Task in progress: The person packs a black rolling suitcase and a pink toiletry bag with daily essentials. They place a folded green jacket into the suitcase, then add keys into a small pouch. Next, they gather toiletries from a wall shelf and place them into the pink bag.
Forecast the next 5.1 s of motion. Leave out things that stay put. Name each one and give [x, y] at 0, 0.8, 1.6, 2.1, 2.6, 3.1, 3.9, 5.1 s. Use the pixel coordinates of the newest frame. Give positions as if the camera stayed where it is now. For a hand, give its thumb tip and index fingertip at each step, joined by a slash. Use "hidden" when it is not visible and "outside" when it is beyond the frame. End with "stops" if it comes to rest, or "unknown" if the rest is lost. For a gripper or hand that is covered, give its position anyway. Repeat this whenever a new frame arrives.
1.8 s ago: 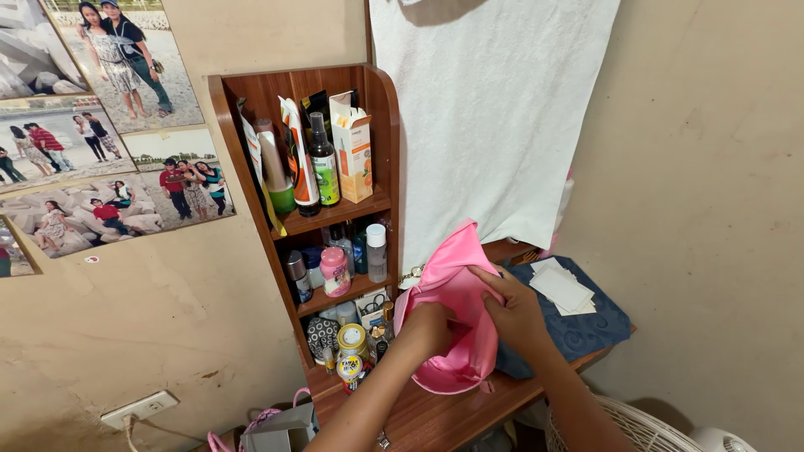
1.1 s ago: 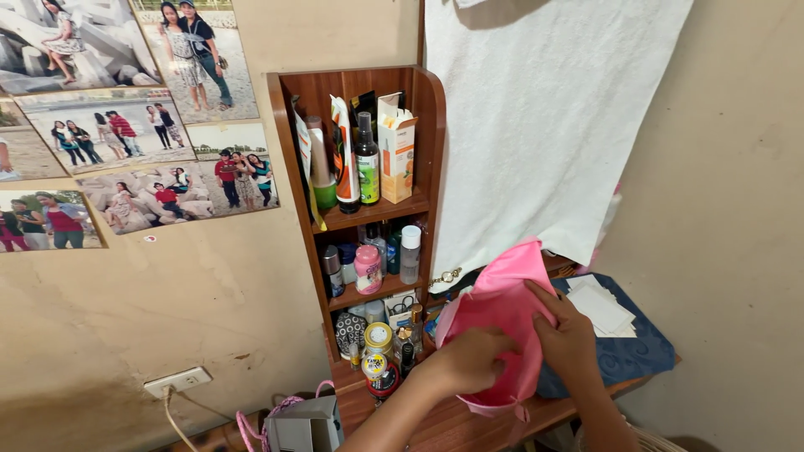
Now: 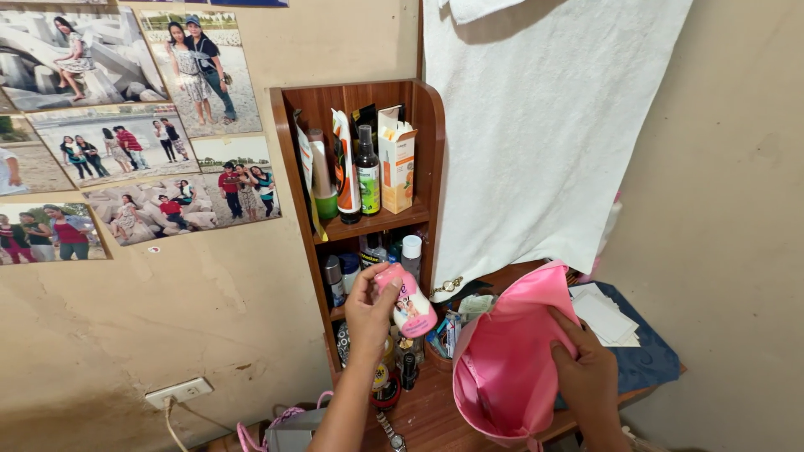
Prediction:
pink toiletry bag: [513, 362] [492, 381] [477, 397] [478, 387] [488, 364] [483, 362] [491, 359] [488, 354]
small pink bottle: [406, 301] [483, 328] [505, 323] [480, 319] hidden hidden hidden [480, 451]
orange and black lotion tube: [345, 167] [345, 167] [345, 167] [345, 167] [345, 167] [345, 167] [345, 167] [348, 134]
left hand: [399, 282]/[386, 267] [501, 308]/[490, 290] [514, 315]/[519, 300] [499, 316]/[470, 279] [487, 374]/[487, 347] [470, 380]/[482, 372] [482, 386]/[489, 381] [364, 145]/[351, 148]
right hand: [554, 345]/[555, 311] [517, 361]/[521, 321] [488, 371]/[503, 325] [491, 369]/[506, 323] [516, 349]/[507, 308] [507, 350]/[497, 311] [518, 342]/[515, 304] [525, 349]/[525, 311]

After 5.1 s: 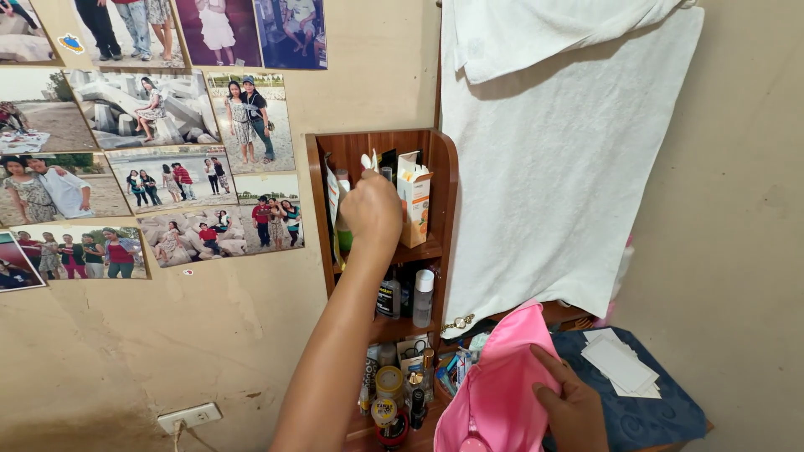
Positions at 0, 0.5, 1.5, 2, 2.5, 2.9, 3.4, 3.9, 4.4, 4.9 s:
pink toiletry bag: [498, 392] [487, 394] [491, 434] [500, 421] [510, 427] [516, 426] [512, 419] [510, 408] [515, 396] [496, 399]
orange and black lotion tube: [369, 173] [433, 281] [508, 294] [484, 311] [480, 346] [507, 406] [479, 428] [479, 435] hidden hidden
orange and white carton: [413, 202] [413, 202] [413, 202] [413, 202] [413, 202] [413, 202] [413, 202] [413, 202] [420, 187] [464, 261]
left hand: [383, 184]/[372, 186] [405, 225]/[431, 223] [537, 307]/[524, 295] [474, 283]/[491, 291] [463, 303]/[491, 318] [497, 392]/[497, 377] [462, 407]/[476, 404] [429, 249]/[421, 231] [425, 199]/[399, 158] [472, 244]/[454, 222]
right hand: [535, 388]/[534, 350] [529, 364]/[521, 345] [517, 373]/[509, 359] [537, 364]/[521, 358] [543, 386]/[537, 357] [549, 386]/[540, 353] [549, 386]/[537, 357] [553, 390]/[545, 361] [560, 395]/[552, 365] [536, 382]/[528, 360]

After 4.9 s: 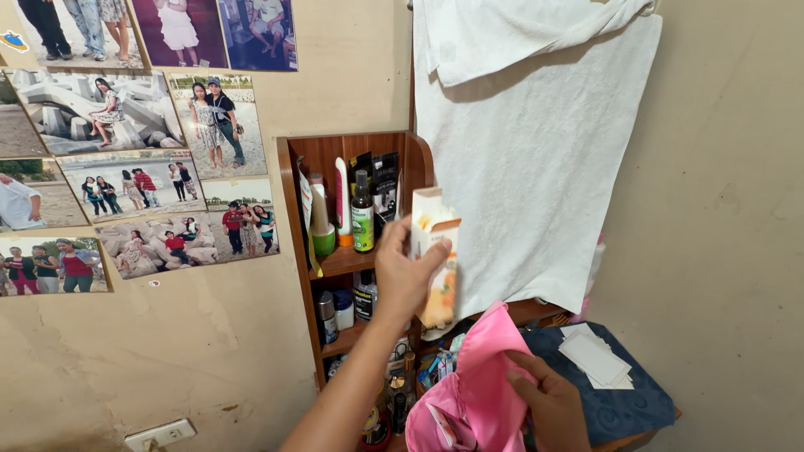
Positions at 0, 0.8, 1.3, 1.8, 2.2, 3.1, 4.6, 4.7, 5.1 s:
pink toiletry bag: [475, 395] [463, 451] [464, 450] [451, 442] stops
orange and white carton: [436, 260] [485, 334] [492, 345] [483, 346] [483, 347] [472, 345] [479, 356] [480, 357] [489, 361]
left hand: [447, 244]/[428, 222] [519, 341]/[483, 300] [530, 354]/[516, 304] [512, 347]/[476, 305] [507, 335]/[459, 279] [499, 310]/[463, 263] [475, 304]/[490, 301] [476, 301]/[493, 304] [501, 349]/[504, 306]
right hand: [512, 377]/[505, 356] [477, 399]/[478, 362] [480, 402]/[484, 361] [478, 406]/[476, 367] [477, 406]/[473, 374] [469, 405]/[470, 368] [472, 406]/[472, 373] [473, 406]/[472, 373] [484, 405]/[479, 375]

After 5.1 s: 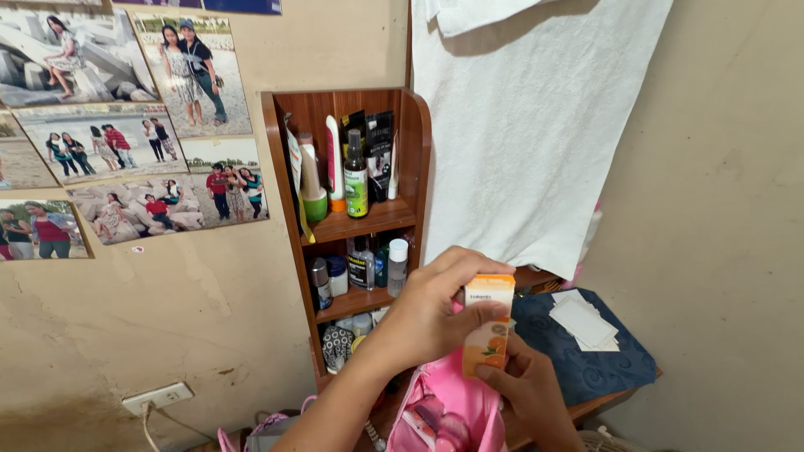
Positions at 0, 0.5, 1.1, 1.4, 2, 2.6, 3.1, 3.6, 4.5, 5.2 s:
pink toiletry bag: [450, 404] [467, 399] [493, 391] [484, 411] [469, 426] [474, 429] [471, 430] [476, 426] [473, 424] [463, 436]
orange and white carton: [487, 326] [439, 358] [477, 389] [459, 430] [466, 427] stops
yellow canister with white top: [366, 352] [366, 352] [366, 352] [366, 352] [366, 352] [366, 352] [366, 352] [370, 350] [368, 334] [478, 370]
left hand: [503, 315]/[508, 272] [438, 366]/[451, 308] [463, 404]/[486, 379] [444, 440]/[462, 411] [372, 392]/[353, 373] [371, 393]/[357, 375] [379, 390]/[359, 379] [375, 364]/[364, 346] [363, 340]/[324, 321] [461, 362]/[454, 342]
right hand: [480, 369]/[476, 341] [498, 358]/[489, 331] [528, 368]/[516, 342] [511, 395]/[507, 369] [509, 398]/[508, 375] [520, 407]/[521, 382] [515, 408]/[515, 383] [520, 416]/[521, 393] [516, 412]/[518, 389] [498, 395]/[490, 383]

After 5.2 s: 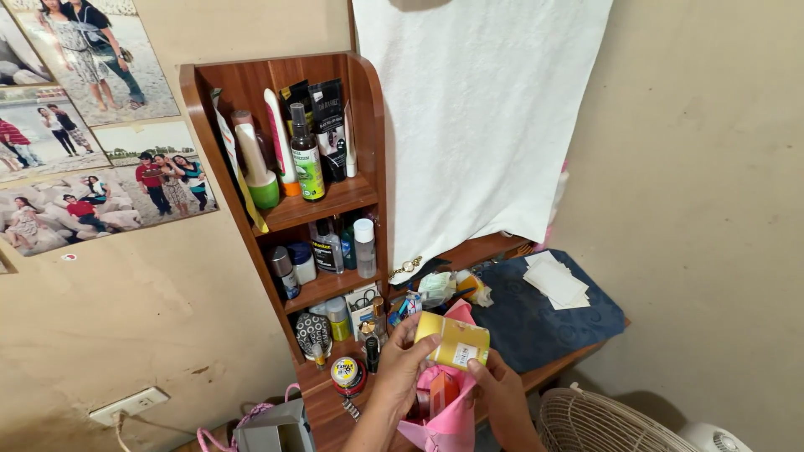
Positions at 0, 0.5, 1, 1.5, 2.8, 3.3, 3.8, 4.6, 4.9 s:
pink toiletry bag: [443, 404] [444, 420] [454, 383] [450, 380] [435, 371] [432, 381] [436, 399] [445, 387] [439, 383]
yellow canister with white top: [452, 342] [457, 339] [437, 362] [434, 358] [401, 391] stops
clear bottle with white cap: [364, 247] [364, 247] [364, 247] [364, 247] [351, 248] [365, 273] [407, 312] [391, 370] [380, 408]
left hand: [435, 336]/[428, 316] [471, 345]/[436, 302] [458, 390]/[432, 332] [450, 378]/[422, 333] [349, 233]/[339, 226] [338, 221]/[387, 227] [419, 279]/[417, 257] [439, 406]/[433, 385] [368, 291]/[361, 266]
right hand: [474, 362]/[466, 351] [494, 355]/[466, 365] [478, 369]/[474, 341] [473, 363]/[468, 333] [475, 359]/[475, 334] [477, 359]/[474, 333] stops

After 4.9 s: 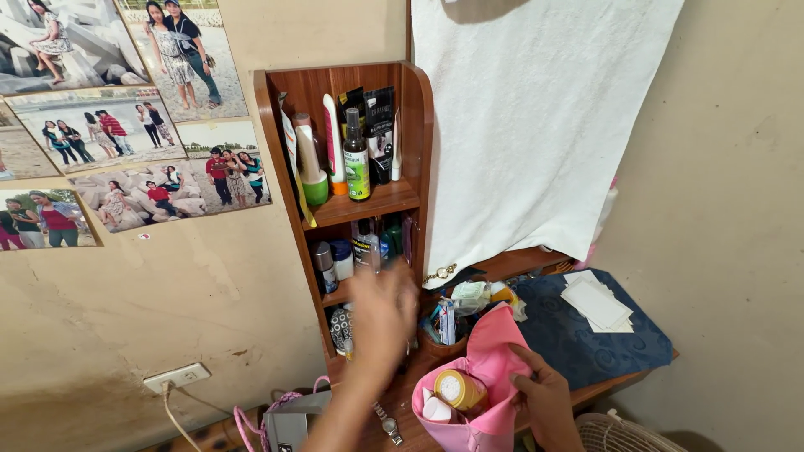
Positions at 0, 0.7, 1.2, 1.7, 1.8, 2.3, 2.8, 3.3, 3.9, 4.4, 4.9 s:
pink toiletry bag: [474, 389] [474, 389] [455, 371] [458, 378] [463, 394] stops
yellow Garnier face mask sachet: [295, 161] [223, 162] [260, 229] [393, 298] [400, 302] [417, 308] [423, 313] [463, 324] [470, 323] [483, 288] [465, 252]
left hand: [404, 292]/[399, 268] [252, 207]/[192, 175] [270, 260]/[210, 228] [383, 309]/[354, 278] [388, 312]/[360, 279] [403, 313]/[380, 278] [411, 313]/[396, 282] [469, 323]/[452, 289] [484, 306]/[484, 278] [449, 320]/[448, 306] [427, 292]/[426, 283]
right hand: [512, 379]/[510, 349] [507, 375]/[506, 347] [498, 344]/[499, 318] [488, 333]/[491, 320] [487, 334]/[489, 322] [459, 321]/[463, 296] [471, 311]/[479, 293] [490, 316]/[461, 313] [498, 307]/[470, 300] [499, 291]/[491, 280] [510, 279]/[502, 259]

